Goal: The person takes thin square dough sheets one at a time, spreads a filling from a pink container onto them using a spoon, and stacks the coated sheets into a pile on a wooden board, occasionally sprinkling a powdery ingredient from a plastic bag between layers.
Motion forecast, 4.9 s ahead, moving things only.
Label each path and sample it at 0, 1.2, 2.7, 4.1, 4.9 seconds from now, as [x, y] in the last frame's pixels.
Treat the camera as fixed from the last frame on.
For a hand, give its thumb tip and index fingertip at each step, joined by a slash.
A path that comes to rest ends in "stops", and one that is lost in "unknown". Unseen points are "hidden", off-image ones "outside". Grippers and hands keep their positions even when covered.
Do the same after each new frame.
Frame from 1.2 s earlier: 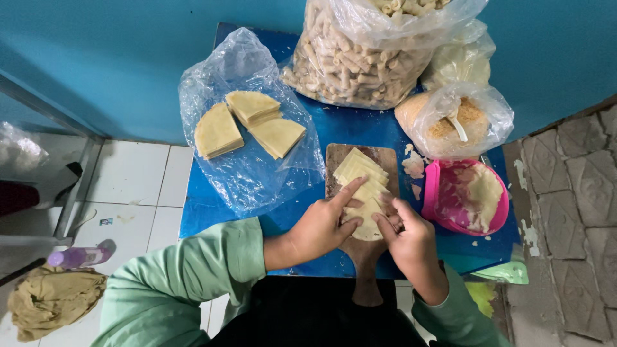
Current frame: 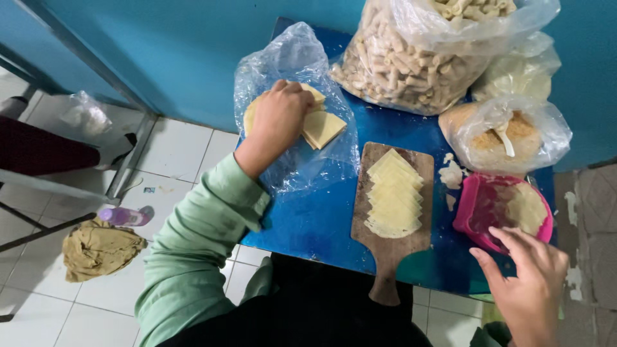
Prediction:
thin pale yellow dough sheet: hidden [325, 133] [384, 245] [393, 229] hidden
thin pale yellow dough sheet: hidden hidden [315, 137] [326, 137] [389, 233]
left hand: [308, 107]/[310, 106] [318, 133]/[319, 128] [373, 237]/[365, 215] [319, 132]/[321, 127] [380, 235]/[382, 210]
right hand: [474, 250]/[496, 232] [468, 253]/[488, 240] [393, 247]/[407, 221] [413, 237]/[426, 221] [401, 236]/[414, 212]

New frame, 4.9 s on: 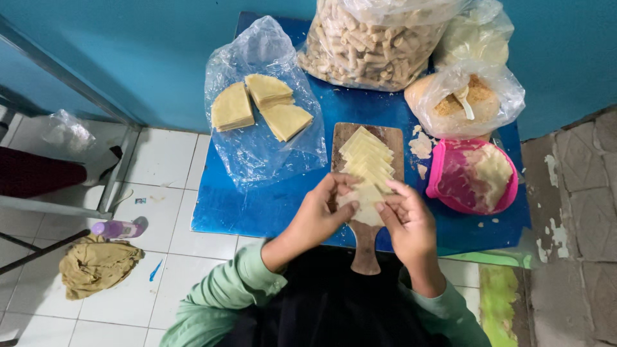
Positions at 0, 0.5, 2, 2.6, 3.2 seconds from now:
left hand: [356, 207]/[356, 183] [356, 210]/[356, 190] [296, 119]/[295, 116] [303, 120]/[300, 115] [291, 127]/[289, 119]

